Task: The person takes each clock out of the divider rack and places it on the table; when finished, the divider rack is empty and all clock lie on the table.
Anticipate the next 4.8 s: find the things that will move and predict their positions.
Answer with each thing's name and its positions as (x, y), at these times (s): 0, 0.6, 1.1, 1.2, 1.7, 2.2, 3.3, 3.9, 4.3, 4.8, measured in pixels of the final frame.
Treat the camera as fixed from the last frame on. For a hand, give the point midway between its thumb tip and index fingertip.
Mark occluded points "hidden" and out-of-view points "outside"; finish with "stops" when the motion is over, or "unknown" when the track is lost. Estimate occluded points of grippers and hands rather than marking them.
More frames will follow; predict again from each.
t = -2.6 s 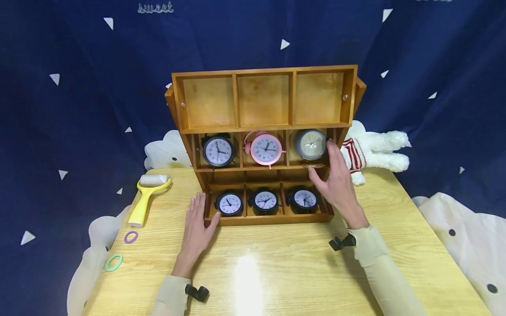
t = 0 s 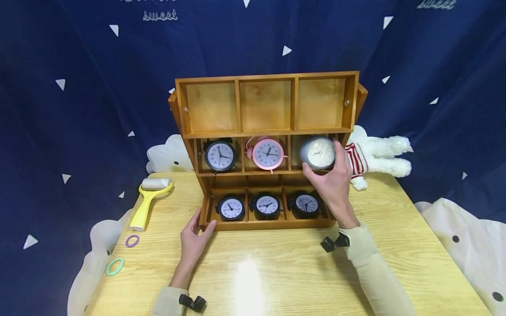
gray round alarm clock: (319, 153) (336, 166) (362, 180) (368, 184) (381, 196) (389, 201) (399, 199) stops
right hand: (320, 152) (338, 164) (365, 179) (370, 182) (384, 194) (393, 198) (404, 199) (404, 190) (386, 194) (356, 192)

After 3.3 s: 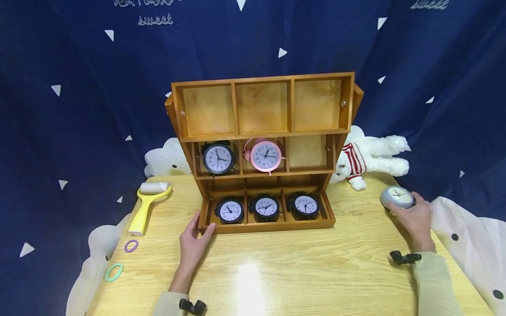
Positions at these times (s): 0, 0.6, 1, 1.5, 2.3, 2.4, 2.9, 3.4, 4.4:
right hand: (403, 198) (402, 189) (384, 194) (354, 192) (311, 170) (304, 168) (273, 161) (267, 158) (266, 160)

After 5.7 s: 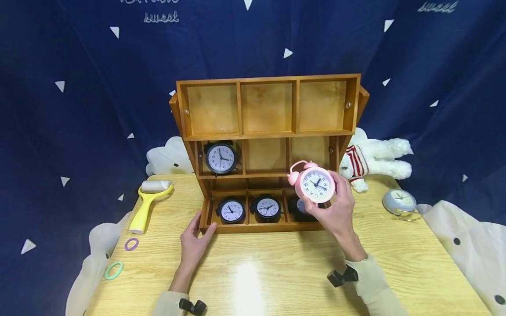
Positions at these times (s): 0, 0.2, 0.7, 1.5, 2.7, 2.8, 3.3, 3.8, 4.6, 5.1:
pink twin-bell alarm clock: (315, 184) (325, 187) (352, 192) (374, 199) (366, 210) stops
right hand: (319, 184) (328, 187) (356, 191) (376, 201) (367, 211) (367, 210) (368, 208) (371, 204) (333, 208) (320, 206)

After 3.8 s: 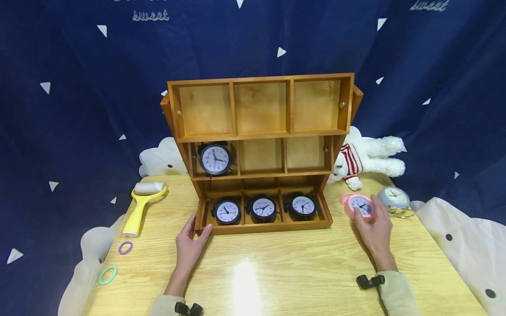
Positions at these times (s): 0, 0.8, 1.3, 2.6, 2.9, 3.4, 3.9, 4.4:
black twin-bell alarm clock: (302, 206) (302, 206) (302, 206) (302, 205) (304, 204) (306, 200) (310, 200) (322, 201)
right hand: (365, 203) (328, 207) (315, 205) (307, 207) (308, 206) (310, 201) (315, 201) (325, 203)

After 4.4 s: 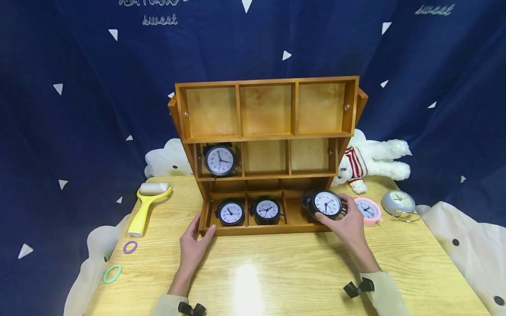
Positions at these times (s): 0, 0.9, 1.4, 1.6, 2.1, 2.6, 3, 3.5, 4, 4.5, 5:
black twin-bell alarm clock: (326, 204) (367, 212) (401, 223) (412, 228) (426, 238) (426, 242) stops
right hand: (329, 205) (371, 213) (404, 224) (415, 228) (429, 237) (434, 241) (434, 242) (434, 241) (427, 229) (364, 215) (342, 202)

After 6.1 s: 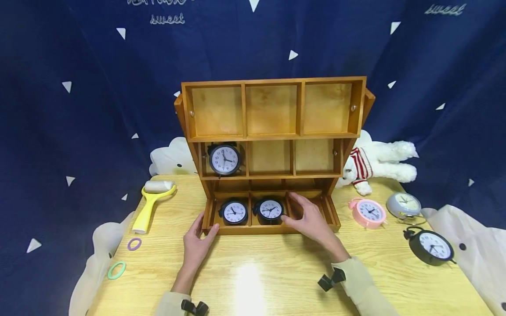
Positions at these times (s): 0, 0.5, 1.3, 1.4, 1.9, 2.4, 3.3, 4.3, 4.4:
black twin-bell alarm clock: (270, 210) (270, 210) (270, 209) (270, 209) (270, 209) (271, 206) (286, 207) (326, 217) (328, 218)
right hand: (288, 205) (279, 204) (274, 209) (273, 212) (273, 211) (274, 208) (288, 207) (329, 218) (332, 219)

